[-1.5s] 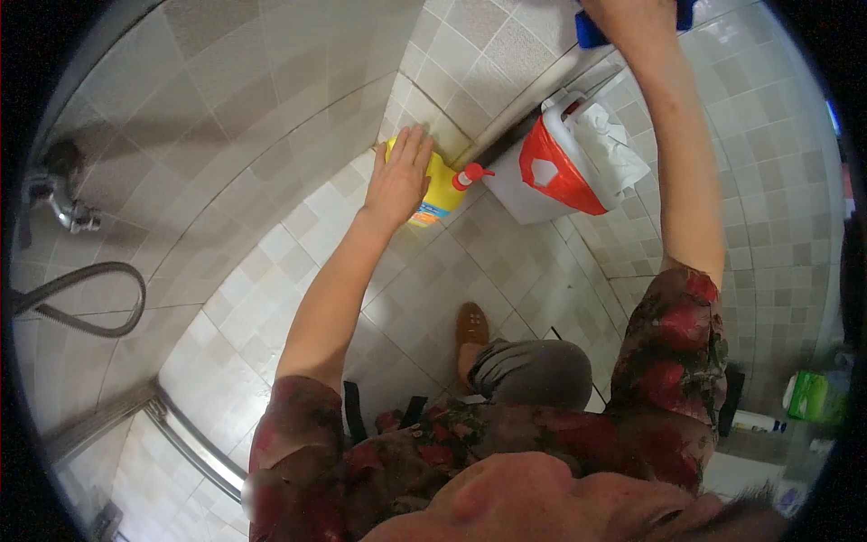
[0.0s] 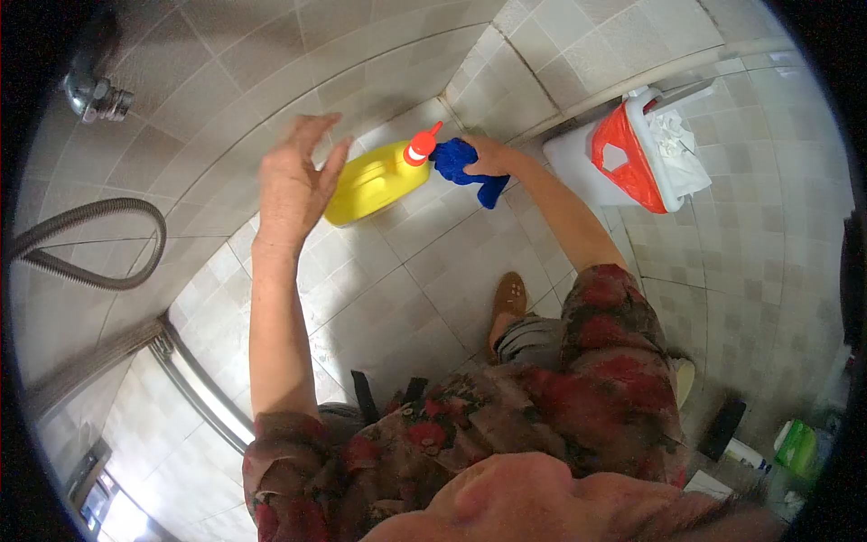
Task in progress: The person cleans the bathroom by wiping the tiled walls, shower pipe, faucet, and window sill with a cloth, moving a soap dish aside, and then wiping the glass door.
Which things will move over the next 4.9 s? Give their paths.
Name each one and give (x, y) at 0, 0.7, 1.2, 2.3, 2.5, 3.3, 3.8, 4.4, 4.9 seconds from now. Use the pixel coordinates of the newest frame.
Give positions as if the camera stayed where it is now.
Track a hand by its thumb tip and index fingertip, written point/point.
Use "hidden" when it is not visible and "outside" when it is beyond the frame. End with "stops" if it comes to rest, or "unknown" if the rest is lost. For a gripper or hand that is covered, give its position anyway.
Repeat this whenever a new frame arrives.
blue cleaning cloth: (463, 165) (467, 120) (553, 166) (735, 66) (632, 89) (565, 153) outside outside (817, 210)
left hand: (346, 147)/(341, 119) (267, 97)/(209, 59) (373, 120)/(351, 61) (404, 127)/(387, 65) (375, 137)/(354, 75) (376, 156)/(362, 94) (385, 132)/(371, 65) unknown
right hand: (467, 170)/(460, 144) (458, 127)/(461, 123) (566, 165)/(569, 147) unknown

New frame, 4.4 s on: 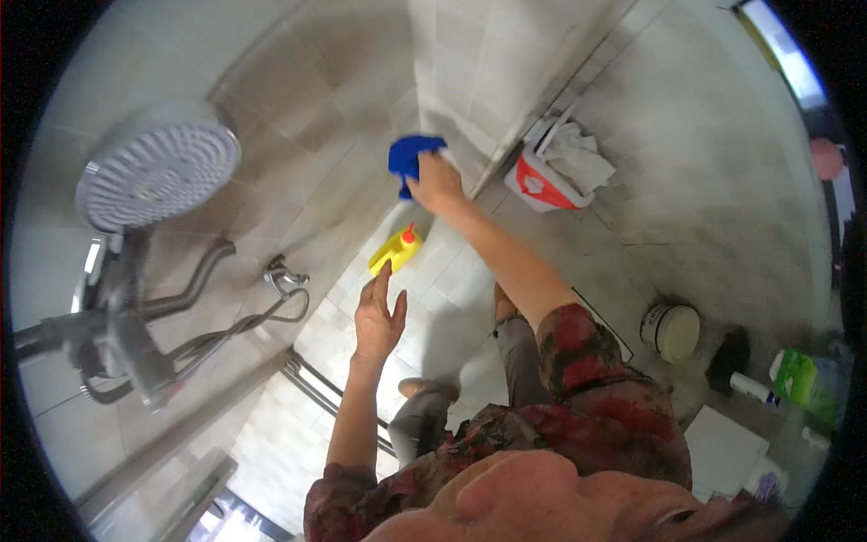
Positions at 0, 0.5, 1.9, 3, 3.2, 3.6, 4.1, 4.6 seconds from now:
blue cleaning cloth: (410, 159) (531, 230) hidden (645, 0) (576, 44) (591, 42) (735, 114) (785, 162)
left hand: (402, 294)/(386, 260) (427, 325)/(410, 275) unknown
right hand: (408, 180)/(421, 163) (534, 235)/(544, 197) unknown

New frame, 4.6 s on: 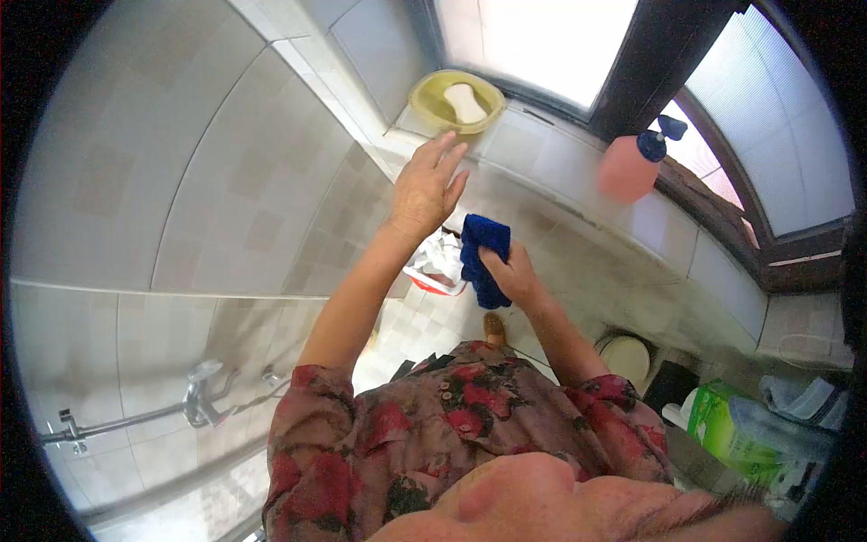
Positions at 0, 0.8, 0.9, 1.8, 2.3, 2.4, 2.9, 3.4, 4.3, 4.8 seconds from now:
blue cleaning cloth: (484, 255) (509, 252) (509, 252) (549, 180) (486, 131) (475, 116) (468, 140) (542, 192) outside outside
yellow soap dish with white soap: (458, 103) (458, 103) (458, 103) (455, 117) (360, 231) (353, 240) (362, 249) (412, 204) (477, 113) (466, 132)
left hand: (462, 173)/(461, 148) (540, 113)/(540, 112) (538, 107)/(539, 106) (431, 122)/(429, 137) (340, 239)/(342, 254) (335, 250)/(338, 263) (344, 259)/(347, 270) (386, 210)/(388, 225) (470, 130)/(455, 133) (454, 142)/(452, 160)
right hand: (480, 250)/(473, 248) (507, 259)/(501, 251) (504, 261)/(502, 248) (525, 199)/(537, 159) (436, 137)/(435, 108) (422, 109)/(427, 85) (425, 162)/(421, 133) (517, 220)/(521, 185) outside outside

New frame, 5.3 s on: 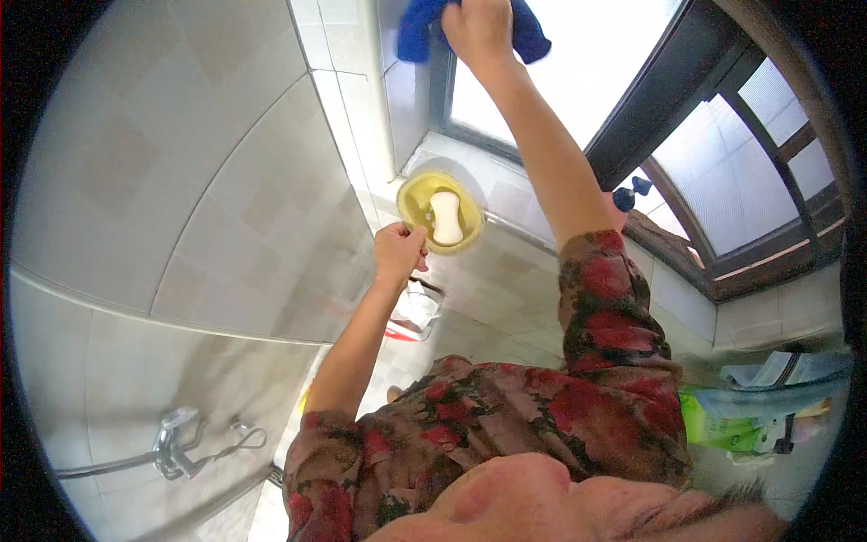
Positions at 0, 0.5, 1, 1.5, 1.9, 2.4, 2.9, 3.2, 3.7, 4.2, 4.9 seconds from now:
blue cleaning cloth: (467, 24) (413, 164) (545, 265) (674, 316) (690, 320) (602, 314) (532, 313) (545, 317) (439, 278) (354, 280) (346, 323)
yellow soap dish with white soap: (440, 213) (372, 258) (444, 181) (470, 163) stops
left hand: (424, 226)/(424, 241) (356, 276)/(358, 287) (432, 197)/(428, 206) (460, 174)/(455, 185) (464, 216)/(458, 202) (536, 208)/(540, 200) (498, 248)/(510, 236) (428, 300)/(427, 289) (382, 390)/(376, 381) (330, 406)/(318, 398) (300, 372)/(284, 370)
right hand: outside (416, 167)/(414, 129) (543, 278)/(548, 240) (682, 327)/(703, 301) (688, 326)/(715, 322) (595, 315)/(612, 321) (572, 308)/(565, 300) (553, 293)/(538, 284) (447, 265)/(440, 265) (357, 247)/(348, 251) (337, 300)/(329, 299)

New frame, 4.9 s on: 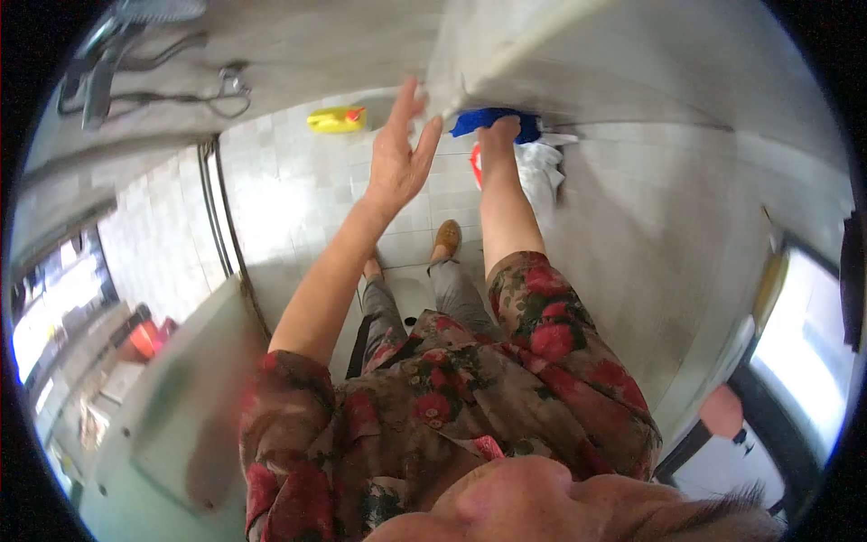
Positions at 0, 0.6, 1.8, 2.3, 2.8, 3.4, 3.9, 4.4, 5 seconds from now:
blue cleaning cloth: (494, 123) (363, 209) (185, 290) (152, 242) (114, 259) (102, 336) (120, 372) (116, 398) (130, 393)
frosted glass sliding door with metal handle: (176, 420) (176, 420) (176, 420) (176, 420) (176, 420) (176, 420) (176, 420) (176, 420) (195, 487)
left hand: (436, 126)/(412, 90) (320, 272)/(319, 261) (160, 407)/(153, 414) (83, 453)/(98, 497) (91, 463)/(92, 491) (95, 468)/(105, 498) (101, 486)/(112, 504) (106, 457)/(112, 469) (126, 468)/(124, 457)
right hand: (524, 100)/(513, 86) (360, 179)/(353, 180) (166, 282)/(176, 277) (135, 235)/(142, 234) (105, 258)/(112, 254) (97, 338)/(101, 336) (120, 379)/(122, 375) (119, 408)/(121, 404) (132, 402)/(135, 398)

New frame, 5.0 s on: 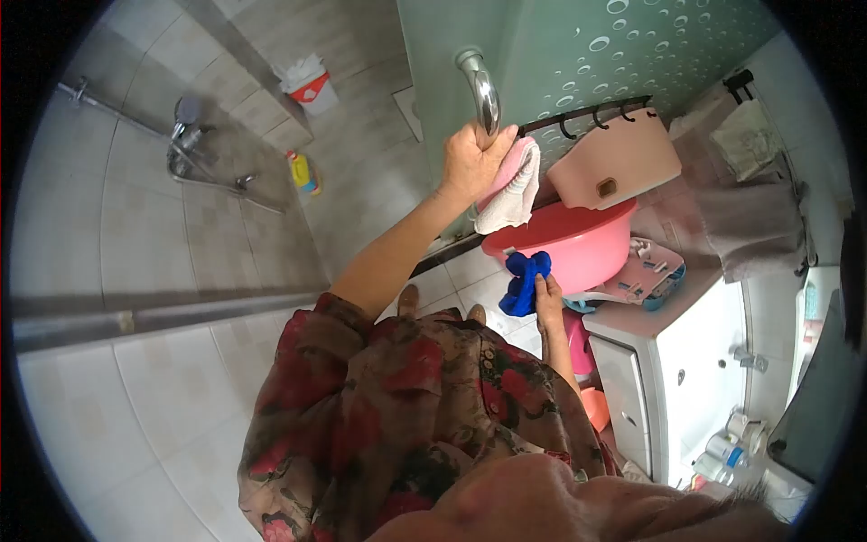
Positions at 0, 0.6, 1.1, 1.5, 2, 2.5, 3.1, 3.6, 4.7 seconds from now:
blue cleaning cloth: (523, 282) (513, 283) (474, 282) (452, 263) (534, 11) (109, 186) outside hidden (173, 219)
frosted glass sliding door with metal handle: (522, 68) (449, 83) (347, 149) (293, 176) (217, 187) (152, 145) stops
left hand: (510, 132)/(492, 148) (444, 147)/(427, 168) (348, 186)/(346, 208) (284, 218)/(293, 235) (226, 249)/(203, 240) (206, 263)/(181, 247) (195, 262)/(176, 243) (197, 261)/(176, 243) (202, 268)/(195, 248)
right hand: (538, 276)/(530, 272) (533, 272)/(524, 271) (489, 269)/(481, 265) (458, 263)/(464, 258) (522, 47)/outside (135, 239)/(119, 226) outside unknown

